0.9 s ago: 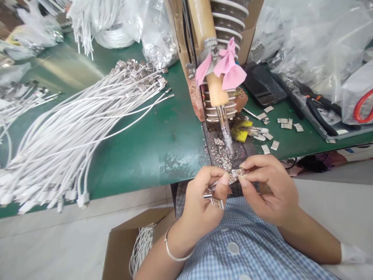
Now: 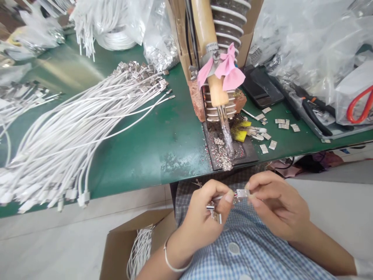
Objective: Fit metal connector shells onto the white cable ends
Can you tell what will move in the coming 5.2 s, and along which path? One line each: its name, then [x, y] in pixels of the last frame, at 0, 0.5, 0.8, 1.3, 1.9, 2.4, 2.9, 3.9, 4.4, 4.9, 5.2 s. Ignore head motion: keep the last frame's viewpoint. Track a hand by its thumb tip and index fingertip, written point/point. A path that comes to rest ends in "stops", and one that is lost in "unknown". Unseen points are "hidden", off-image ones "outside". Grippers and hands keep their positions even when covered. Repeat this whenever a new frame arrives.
bunch of white cables with metal USB connectors: [222, 204] [226, 223] [230, 230] [234, 230] [234, 228] [234, 225] [231, 215] [230, 217] stops
left hand: [231, 194]/[231, 202] [234, 225]/[235, 220] [232, 223]/[231, 223] [235, 218]/[237, 223] [237, 219]/[236, 225] [227, 218]/[234, 225] [222, 208]/[230, 215] [225, 208]/[232, 212] [224, 216]/[234, 220] [224, 217]/[235, 222] [223, 214]/[234, 218]
right hand: [255, 198]/[257, 205] [237, 231]/[230, 237] [249, 226]/[245, 233] [245, 205]/[245, 208] [246, 204]/[249, 210] [244, 205]/[249, 212] [253, 209]/[240, 206] [251, 222]/[228, 211] [245, 208]/[246, 217] [245, 206]/[245, 211] [244, 204]/[237, 193]

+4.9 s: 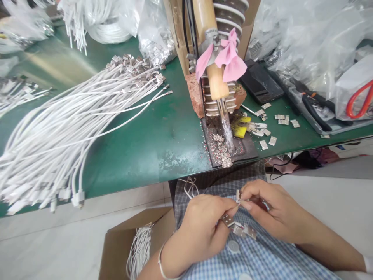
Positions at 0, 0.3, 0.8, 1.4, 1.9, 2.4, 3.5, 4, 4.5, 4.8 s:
bunch of white cables with metal USB connectors: [231, 219] [230, 217] [231, 200] [227, 178] [226, 172] [226, 172] [226, 173] [226, 174] [226, 174] [226, 177]
left hand: [223, 214]/[235, 219] [222, 211]/[234, 215] [223, 195]/[231, 199] [220, 175]/[227, 177] [223, 167]/[228, 172] [221, 168]/[228, 171] [221, 168]/[228, 172] [222, 168]/[228, 173] [224, 167]/[228, 173] [222, 171]/[227, 177]
right hand: [245, 203]/[245, 208] [244, 200]/[237, 190] [244, 184]/[237, 179] [246, 171]/[247, 176] [244, 166]/[245, 171] [243, 165]/[244, 169] [244, 165]/[245, 169] [245, 168]/[244, 169] [243, 166]/[241, 168] [243, 169]/[241, 172]

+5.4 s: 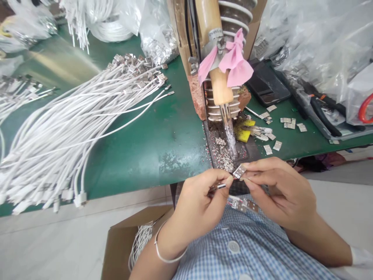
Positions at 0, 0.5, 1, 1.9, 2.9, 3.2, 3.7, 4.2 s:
bunch of white cables with metal USB connectors: [229, 190] [230, 207] [229, 200] [228, 189] [228, 184] stops
left hand: [223, 185]/[231, 189] [224, 198]/[231, 206] [225, 189]/[231, 195] [221, 184]/[229, 187] [224, 174]/[231, 178] [225, 174]/[231, 179] [222, 176]/[231, 179] [223, 177]/[231, 180]
right hand: [251, 183]/[249, 186] [246, 188]/[245, 186] [245, 188]/[246, 192] [246, 178]/[248, 185] [248, 177]/[248, 181] [248, 175]/[248, 181] [248, 177]/[249, 183] [245, 175]/[247, 181]

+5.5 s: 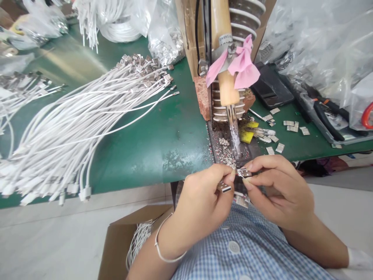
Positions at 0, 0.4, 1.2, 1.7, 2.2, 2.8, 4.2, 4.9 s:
bunch of white cables with metal USB connectors: [232, 188] [232, 190] [231, 180] [230, 179] [230, 179] [230, 180] [230, 186] [229, 209]
left hand: [223, 186]/[234, 187] [223, 186]/[234, 187] [228, 171]/[233, 177] [228, 169]/[232, 177] [229, 169]/[231, 175] [227, 170]/[231, 176] [226, 176]/[230, 182] [228, 196]/[230, 202]
right hand: [249, 182]/[249, 189] [250, 184]/[251, 191] [247, 173]/[246, 178] [246, 171]/[246, 177] [246, 173]/[247, 179] [247, 175]/[247, 180] [245, 182]/[245, 187] [255, 205]/[256, 215]

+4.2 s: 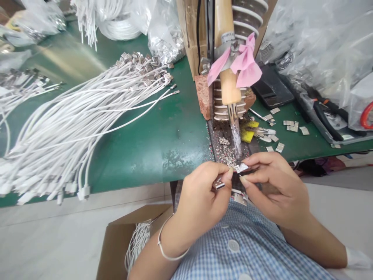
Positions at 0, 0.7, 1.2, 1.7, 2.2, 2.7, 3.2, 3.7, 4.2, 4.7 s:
bunch of white cables with metal USB connectors: [230, 185] [229, 208] [232, 226] [236, 234] [237, 238] [237, 231] [238, 238] [236, 239] [234, 233] [228, 211]
left hand: [227, 175]/[231, 181] [228, 195]/[230, 201] [230, 204]/[235, 210] [235, 220]/[237, 225] [236, 222]/[241, 225] [235, 216]/[241, 214] [238, 218]/[242, 222] [243, 219]/[240, 225] [245, 212]/[237, 220] [235, 192]/[231, 199]
right hand: [246, 181]/[245, 186] [256, 204]/[256, 214] [260, 218]/[261, 228] [252, 218]/[252, 226] [261, 219]/[262, 223] [256, 217]/[259, 219] [261, 225]/[260, 227] [258, 217]/[258, 225] [257, 210]/[253, 215] [254, 197]/[248, 199]

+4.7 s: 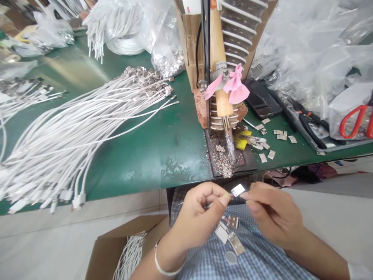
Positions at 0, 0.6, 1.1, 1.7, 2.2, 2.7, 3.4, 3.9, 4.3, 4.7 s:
bunch of white cables with metal USB connectors: [225, 216] [228, 200] [228, 196] [228, 196] [228, 197] [228, 202] [232, 221] [232, 219] [232, 215] [227, 208]
left hand: [231, 196]/[227, 204] [232, 179]/[227, 187] [231, 176]/[228, 184] [231, 175]/[229, 183] [229, 175]/[228, 183] [230, 182]/[227, 189] [234, 199]/[235, 207] [230, 197]/[232, 208] [229, 195]/[230, 204] [226, 189]/[227, 196]
right hand: [249, 201]/[243, 204] [245, 181]/[244, 186] [243, 177]/[245, 183] [242, 176]/[243, 182] [242, 177]/[243, 182] [243, 185]/[242, 189] [247, 189]/[246, 186] [247, 194]/[246, 196] [244, 190]/[242, 191] [247, 193]/[245, 190]

